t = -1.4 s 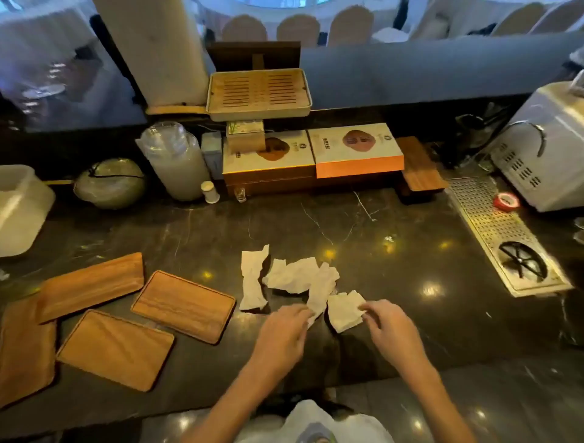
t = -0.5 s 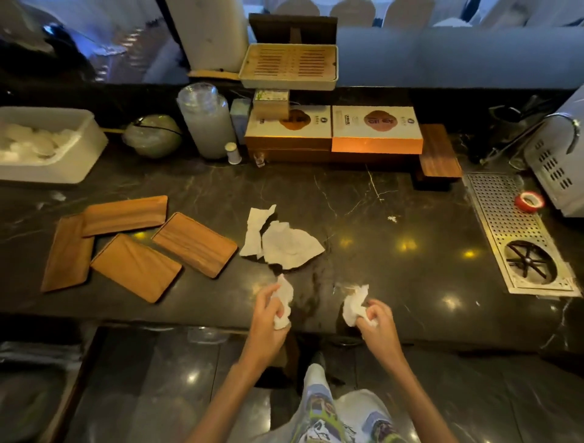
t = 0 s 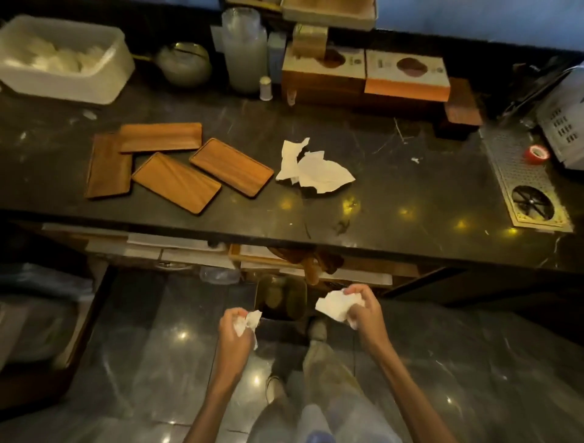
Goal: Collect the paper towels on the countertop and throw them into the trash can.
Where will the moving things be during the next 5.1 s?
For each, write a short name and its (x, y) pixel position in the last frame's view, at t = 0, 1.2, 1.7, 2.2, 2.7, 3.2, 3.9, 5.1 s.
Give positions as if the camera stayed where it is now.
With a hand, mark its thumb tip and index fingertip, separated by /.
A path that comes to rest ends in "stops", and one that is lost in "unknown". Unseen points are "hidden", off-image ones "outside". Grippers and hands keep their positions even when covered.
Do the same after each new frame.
white paper towel: (338, 306) (292, 299) hidden hidden hidden hidden hidden hidden
white paper towel: (290, 160) (290, 160) (290, 160) (290, 160) (290, 160) (290, 160) (294, 157) (190, 313)
white paper towel: (324, 174) (324, 174) (324, 174) (324, 174) (324, 174) (324, 174) (323, 179) (307, 314)
right hand: (348, 307)/(344, 295) (290, 303)/(290, 298) (279, 305)/(280, 294) (262, 300)/(264, 297) (339, 310)/(337, 302) (363, 234)/(362, 226) (322, 183)/(317, 174) (307, 329)/(303, 318)

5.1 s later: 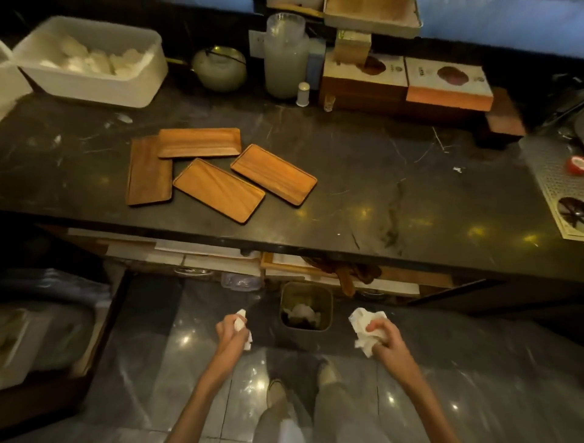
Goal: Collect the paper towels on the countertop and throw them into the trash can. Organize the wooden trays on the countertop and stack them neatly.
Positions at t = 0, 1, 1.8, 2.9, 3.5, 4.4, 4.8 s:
white paper towel: (367, 330) (309, 304) hidden hidden hidden hidden hidden
wooden tray: (274, 174) (274, 174) (274, 174) (274, 174) (274, 174) (276, 175) (300, 170)
left hand: (245, 331)/(248, 321) (299, 317)/(300, 309) (269, 327)/(271, 321) (171, 258)/(175, 246) (211, 182)/(218, 177) (240, 156)/(240, 154) (267, 161)/(268, 159)
right hand: (371, 346)/(366, 335) (312, 318)/(310, 309) (296, 319)/(297, 318) (268, 243)/(270, 215) (292, 202)/(297, 193) (301, 184)/(301, 183) (336, 177)/(338, 172)

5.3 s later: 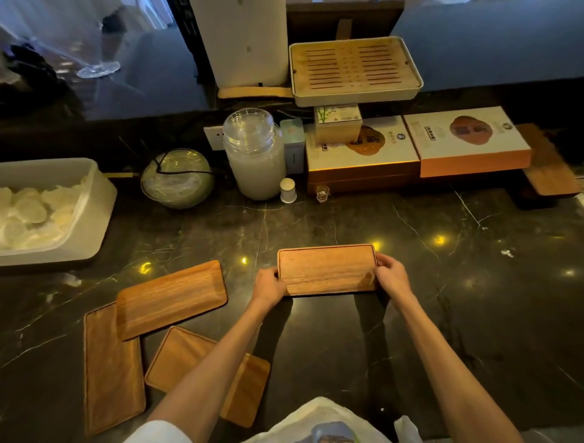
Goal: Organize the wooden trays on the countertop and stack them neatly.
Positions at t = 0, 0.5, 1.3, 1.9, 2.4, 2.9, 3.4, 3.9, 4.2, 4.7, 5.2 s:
wooden tray: (206, 375) (206, 375) (215, 376) (276, 356) (326, 274) (328, 269) (328, 273) (335, 270) stops
wooden tray: (172, 299) (172, 299) (172, 299) (172, 299) (172, 299) (172, 299) (172, 299) (172, 299) (174, 297) (169, 300) (223, 251)
left hand: (295, 280)/(290, 275) (301, 301)/(297, 270) (169, 360)/(164, 350) (220, 348)/(217, 335) (281, 276)/(281, 269) (282, 275)/(279, 263) (281, 281)/(280, 271) (190, 289)/(193, 282) (111, 315)/(114, 310) (114, 315)/(110, 312) (152, 262)/(140, 249)
right hand: (376, 271)/(376, 254) (350, 290)/(362, 268) (270, 391)/(274, 366) (332, 364)/(336, 337) (378, 270)/(380, 258) (378, 267)/(380, 256) (377, 269)/(379, 260) (317, 253)/(315, 248) (213, 278)/(218, 276) (207, 284)/(217, 284) (293, 252)/(275, 263)

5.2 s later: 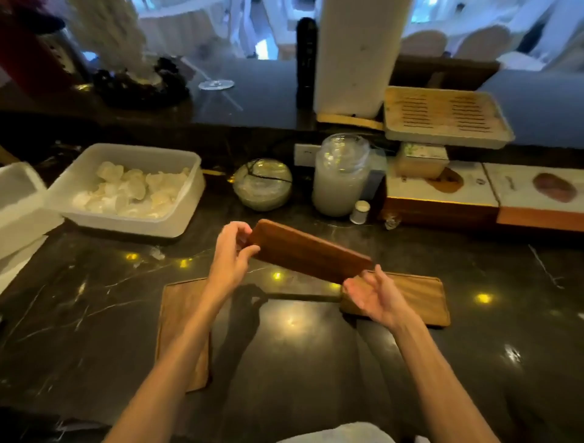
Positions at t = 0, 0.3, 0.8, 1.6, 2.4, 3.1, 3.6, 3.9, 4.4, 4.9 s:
wooden tray: (310, 252) (358, 285) (397, 299) (394, 296) (397, 298) (397, 298) (397, 298) (397, 298) hidden hidden
dark wooden tray: (182, 331) (182, 331) (182, 331) (182, 331) (182, 331) (187, 335) (288, 302) (373, 287) (400, 296) (397, 295)
left hand: (254, 247)/(253, 232) (300, 258)/(297, 248) (347, 284)/(351, 278) (346, 283)/(346, 279) (301, 287)/(297, 272) (168, 370)/(164, 366) (248, 303)/(257, 285) (331, 290)/(322, 278) (363, 291)/(350, 275) (356, 295)/(357, 285)
right hand: (373, 267)/(353, 274) (412, 301)/(414, 286) (451, 304)/(453, 296) (447, 302)/(446, 297) (406, 305)/(408, 293) (206, 361)/(214, 342) (321, 289)/(335, 269) (424, 304)/(431, 294) (460, 320)/(459, 312) (449, 306)/(458, 297)

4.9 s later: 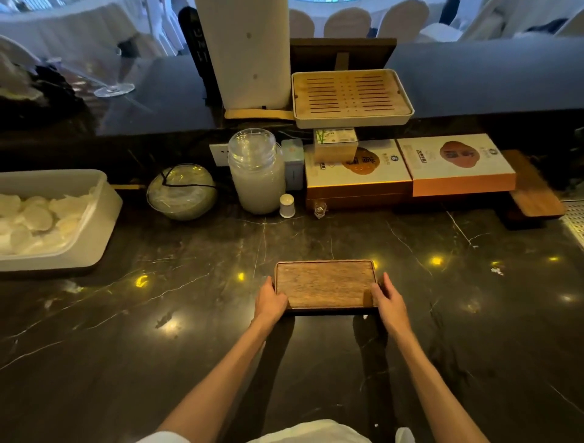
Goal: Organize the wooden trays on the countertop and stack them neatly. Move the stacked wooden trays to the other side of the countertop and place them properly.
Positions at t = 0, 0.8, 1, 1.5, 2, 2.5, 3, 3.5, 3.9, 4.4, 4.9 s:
dark wooden tray: (326, 284) (301, 303) (301, 305) (303, 314) (300, 317) (304, 321) (304, 329) (315, 285) (290, 379) outside outside
left hand: (284, 293)/(285, 282) (261, 314)/(261, 299) (261, 306)/(249, 293) (260, 328)/(249, 303) (293, 323)/(290, 301) (279, 336)/(264, 306) (279, 311)/(260, 301) (236, 282)/(270, 269) (291, 352)/(313, 349) outside outside
right hand: (372, 286)/(383, 274) (343, 304)/(347, 289) (338, 293)/(346, 292) (342, 320)/(349, 296) (300, 323)/(300, 299) (334, 333)/(338, 304) (333, 318)/(341, 299) (358, 312)/(362, 297) outside/(341, 409) outside outside

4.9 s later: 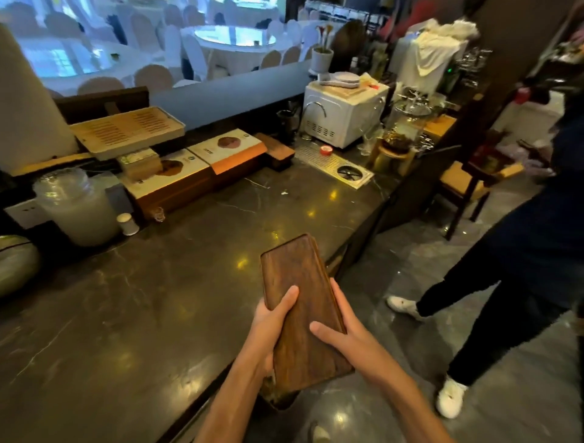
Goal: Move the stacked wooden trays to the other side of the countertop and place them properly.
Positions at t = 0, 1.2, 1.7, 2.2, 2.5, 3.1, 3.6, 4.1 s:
dark wooden tray: (304, 312) (349, 164) (312, 132) (274, 135) (271, 136) stops
left hand: (300, 291)/(290, 285) (349, 163)/(333, 170) (314, 133)/(304, 141) (283, 141)/(281, 150) (273, 144)/(277, 150) (272, 151)/(279, 160) (271, 152)/(276, 154) (278, 143)/(275, 153)
right hand: (309, 321)/(332, 274) (357, 156)/(353, 160) (319, 131)/(313, 135) (279, 136)/(275, 136) (274, 136)/(272, 134) (274, 137)/(269, 138) (270, 131)/(264, 134) (269, 129)/(264, 138)

